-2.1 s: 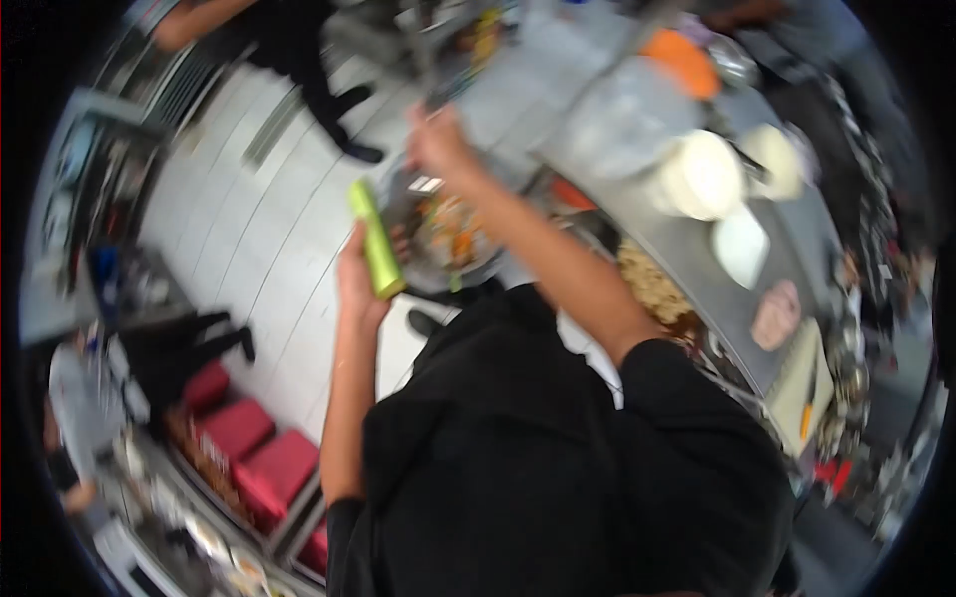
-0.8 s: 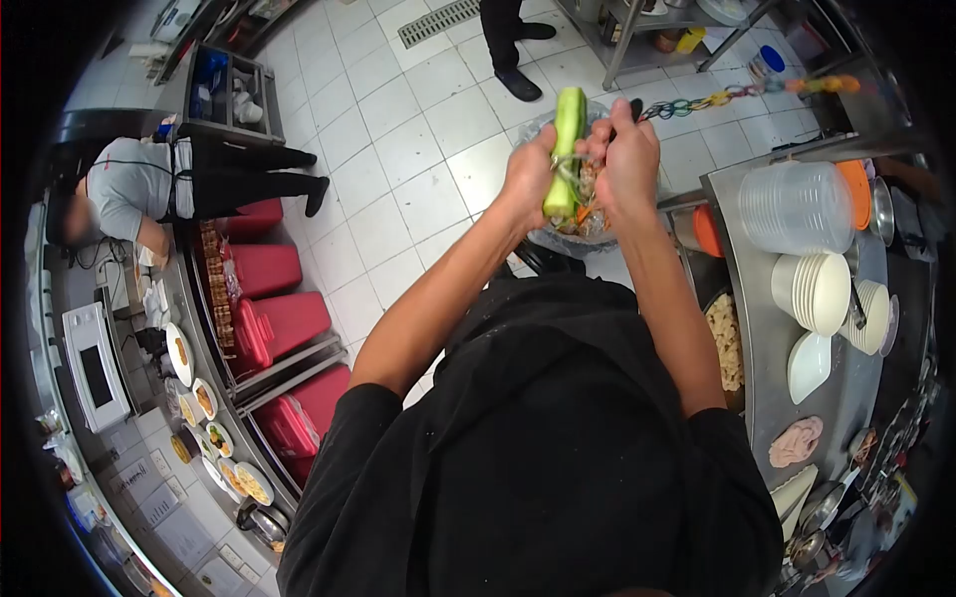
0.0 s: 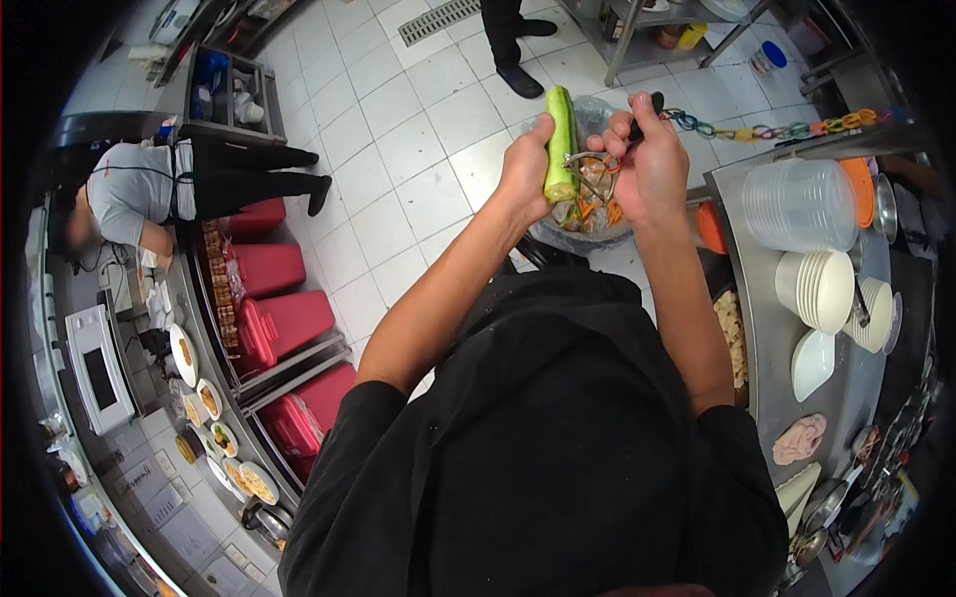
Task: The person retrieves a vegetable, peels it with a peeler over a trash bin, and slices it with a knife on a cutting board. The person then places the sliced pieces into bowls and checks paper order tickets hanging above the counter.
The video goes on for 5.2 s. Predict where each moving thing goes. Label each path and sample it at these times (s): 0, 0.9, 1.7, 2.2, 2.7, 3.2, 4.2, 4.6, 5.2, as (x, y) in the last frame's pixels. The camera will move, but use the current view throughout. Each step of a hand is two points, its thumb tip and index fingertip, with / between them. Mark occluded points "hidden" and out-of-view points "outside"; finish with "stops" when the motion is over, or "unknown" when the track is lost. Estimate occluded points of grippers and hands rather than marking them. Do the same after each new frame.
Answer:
green cucumber: (560, 145) (553, 165) (558, 143) (551, 159) (554, 160) (554, 139) (580, 171) (552, 147) (534, 139)
vegetable peeler on a colorful chain: (615, 145) (650, 71) (589, 147) (647, 56) (643, 135) (635, 141) (637, 68) (597, 121) (598, 131)
left hand: (544, 114)/(575, 123) (534, 132)/(574, 148) (544, 120)/(574, 130) (539, 133)/(573, 148) (559, 139)/(577, 152) (538, 111)/(571, 122) (569, 140)/(602, 166) (545, 118)/(568, 141) (515, 110)/(549, 122)
right hand: (641, 97)/(631, 106) (663, 40)/(661, 53) (603, 97)/(599, 114) (643, 24)/(654, 38) (620, 116)/(624, 120) (670, 95)/(636, 99) (657, 38)/(643, 45) (569, 104)/(580, 118) (627, 80)/(595, 88)

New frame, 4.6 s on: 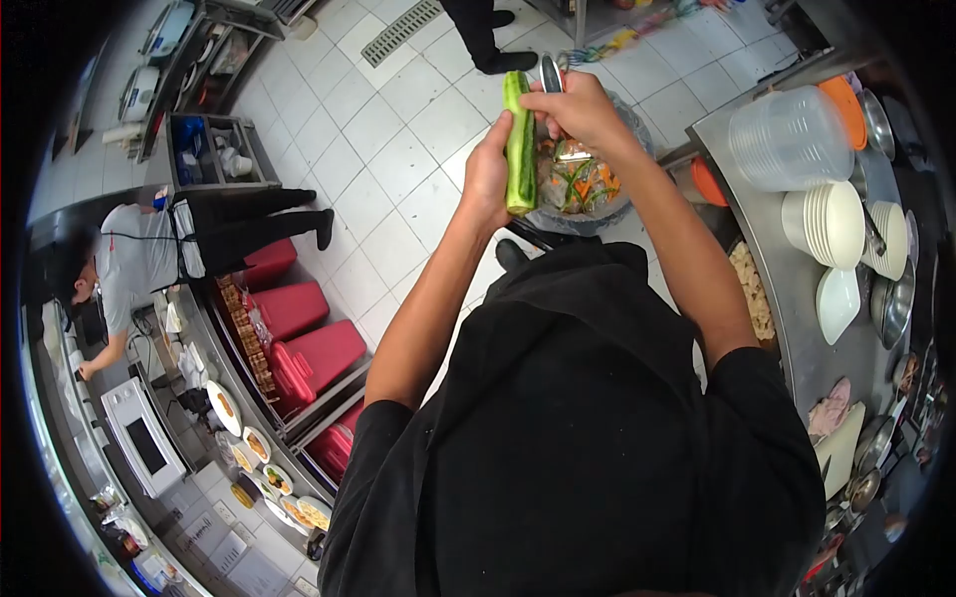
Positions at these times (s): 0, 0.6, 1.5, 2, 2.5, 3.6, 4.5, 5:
green cucumber: (520, 142) (502, 137) (530, 170) (516, 156) (496, 152) (502, 194) (486, 160) (516, 150)
vegetable peeler on a colorful chain: (557, 104) (555, 117) (586, 55) (581, 119) (569, 122) (572, 73) (583, 125) (542, 144)
left hand: (505, 115)/(535, 131) (475, 114)/(512, 117) (516, 139)/(551, 158) (514, 143)/(529, 132) (467, 131)/(500, 130) (479, 161)/(527, 176) (462, 134)/(492, 137) (491, 124)/(526, 124)
right hand: (525, 95)/(540, 106) (568, 58)/(541, 74) (562, 24)/(575, 53) (548, 108)/(558, 115) (580, 69)/(557, 82) (564, 38)/(565, 56) (580, 77)/(569, 87) (555, 80)/(533, 91)

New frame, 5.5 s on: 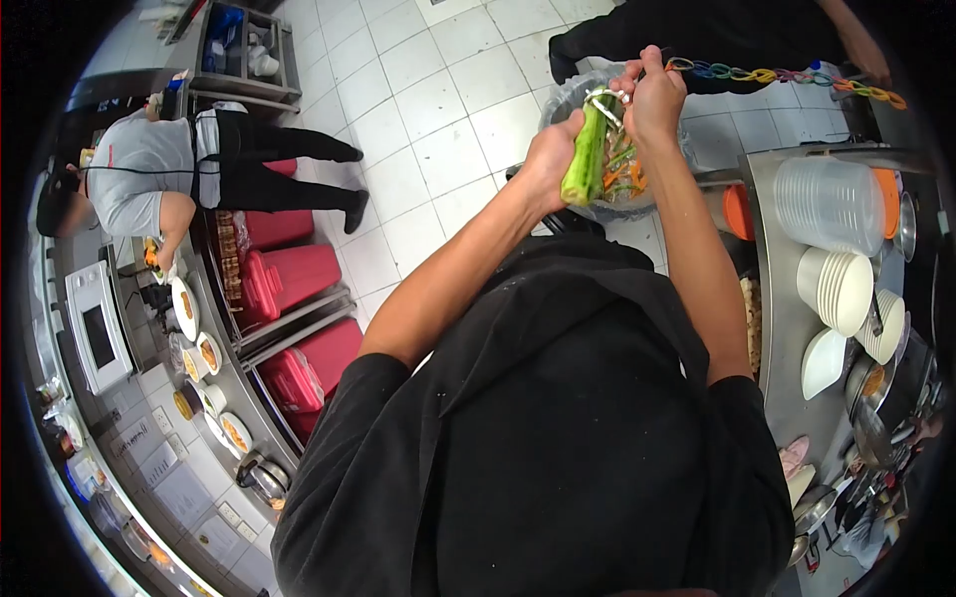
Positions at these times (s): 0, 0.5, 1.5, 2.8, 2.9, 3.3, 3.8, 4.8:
green cucumber: (587, 149) (574, 117) (588, 107) (577, 121) (554, 113) (539, 104) (595, 110) (569, 103)
vegetable peeler on a colorful chain: (630, 93) (617, 106) (638, 114) (642, 101) (655, 104) (650, 109) (637, 113) (671, 63)
left hand: (574, 108)/(604, 127) (561, 81)/(595, 102) (575, 73)/(616, 88) (578, 88)/(591, 105) (546, 81)/(565, 98) (524, 71)/(550, 85) (579, 80)/(620, 88) (556, 72)/(591, 88)
right hand: (649, 46)/(638, 58) (576, 87)/(595, 102) (671, 64)/(639, 67) (612, 76)/(621, 93) (628, 78)/(637, 95) (661, 69)/(643, 80) (664, 59)/(641, 69) (708, 26)/(685, 30)

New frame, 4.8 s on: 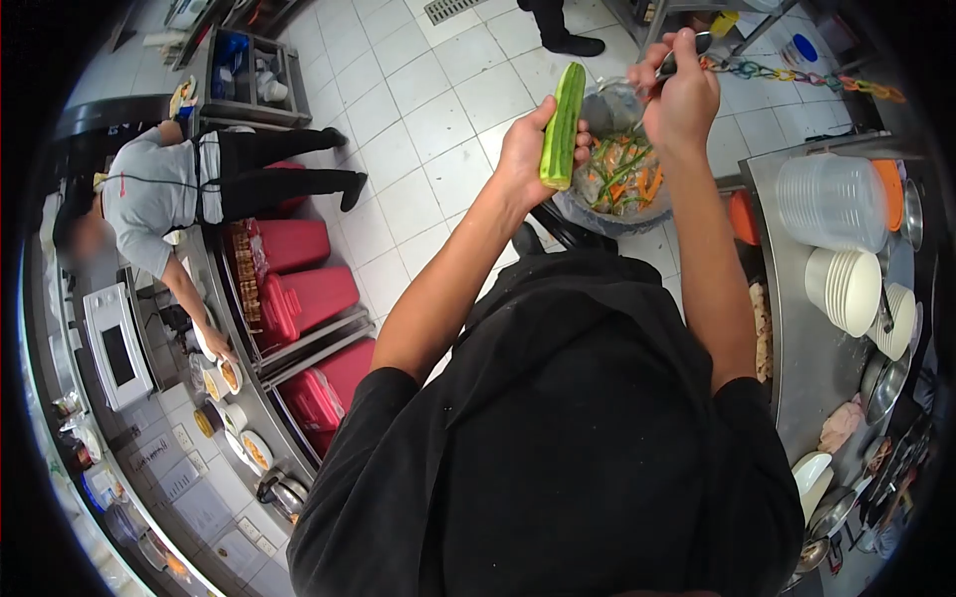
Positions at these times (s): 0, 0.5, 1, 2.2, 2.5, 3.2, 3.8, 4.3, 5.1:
green cucumber: (563, 125) (583, 122) (581, 159) (585, 126) (592, 126) (584, 118) (594, 129) (565, 127) (522, 134)
vegetable peeler on a colorful chain: (657, 78) (618, 127) (667, 72) (635, 132) (638, 134) (622, 94) (641, 66) (664, 50) (679, 148)
left hand: (548, 95)/(583, 108) (570, 97)/(602, 104) (574, 130)/(605, 147) (573, 96)/(608, 107) (583, 97)/(617, 109) (561, 98)/(597, 110) (586, 98)/(613, 118) (563, 124)/(581, 117) (508, 127)/(538, 123)
right hand: (691, 34)/(668, 41) (646, 71)/(624, 85) (676, 35)/(670, 53) (658, 78)/(636, 88) (660, 82)/(641, 94) (639, 45)/(623, 59) (671, 19)/(656, 27) (648, 11)/(655, 41) (669, 122)/(672, 134)

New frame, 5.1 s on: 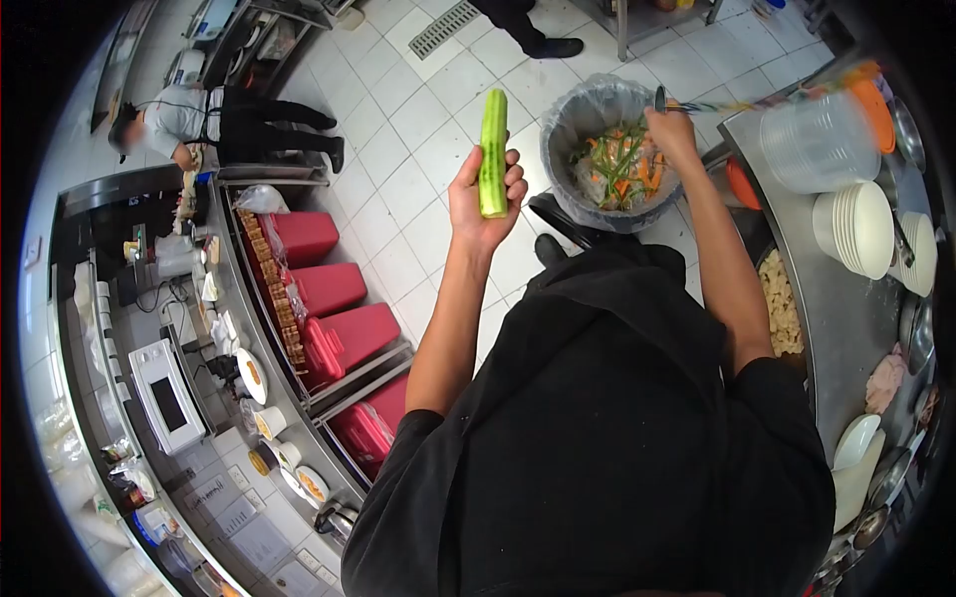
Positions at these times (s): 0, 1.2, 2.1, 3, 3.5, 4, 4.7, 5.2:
green cucumber: (493, 152) (548, 154) (555, 116) (604, 228) (594, 310) (676, 317) (688, 307) (619, 322)
vegetable peeler on a colorful chain: (657, 128) (611, 49) (586, 100) hidden hidden hidden hidden hidden
left hand: (478, 149)/(506, 139) (533, 146)/(558, 146) (527, 107)/(554, 100) (599, 224)/(602, 231) (593, 307)/(594, 312) (677, 319)/(667, 316) (690, 309)/(676, 306) (620, 326)/(611, 319)
right hand: (640, 106)/(648, 117) (605, 16)/(599, 27) (594, 60)/(585, 58) (692, 253)/(691, 242) (677, 330)/(684, 313) (746, 328)/(751, 313) (735, 315)/(738, 301) (674, 328)/(679, 313)

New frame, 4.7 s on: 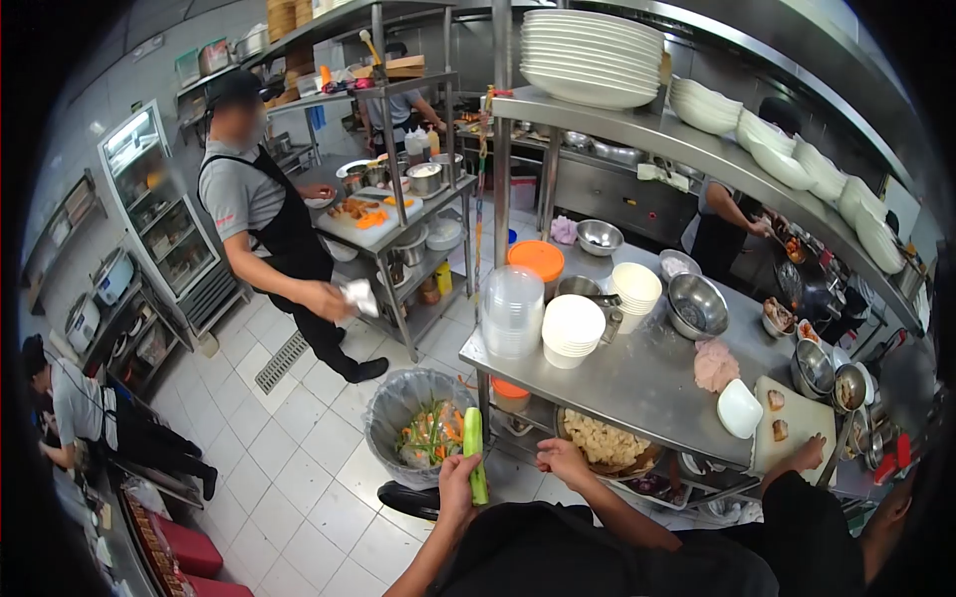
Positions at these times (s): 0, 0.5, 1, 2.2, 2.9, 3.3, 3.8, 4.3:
green cucumber: (475, 455) (438, 490) (422, 502) (414, 505) (412, 495) (410, 495) (399, 499) (399, 506)
left hand: (475, 454)/(468, 461) (439, 492)/(433, 493) (420, 504)/(418, 502) (412, 508)/(406, 509) (412, 502)/(411, 498) (408, 502)/(411, 497) (400, 503)/(396, 502) (399, 510)/(395, 508)
right hand: (538, 454)/(537, 446) (502, 492)/(501, 484) (492, 501)/(492, 493) (483, 507)/(483, 498) stops

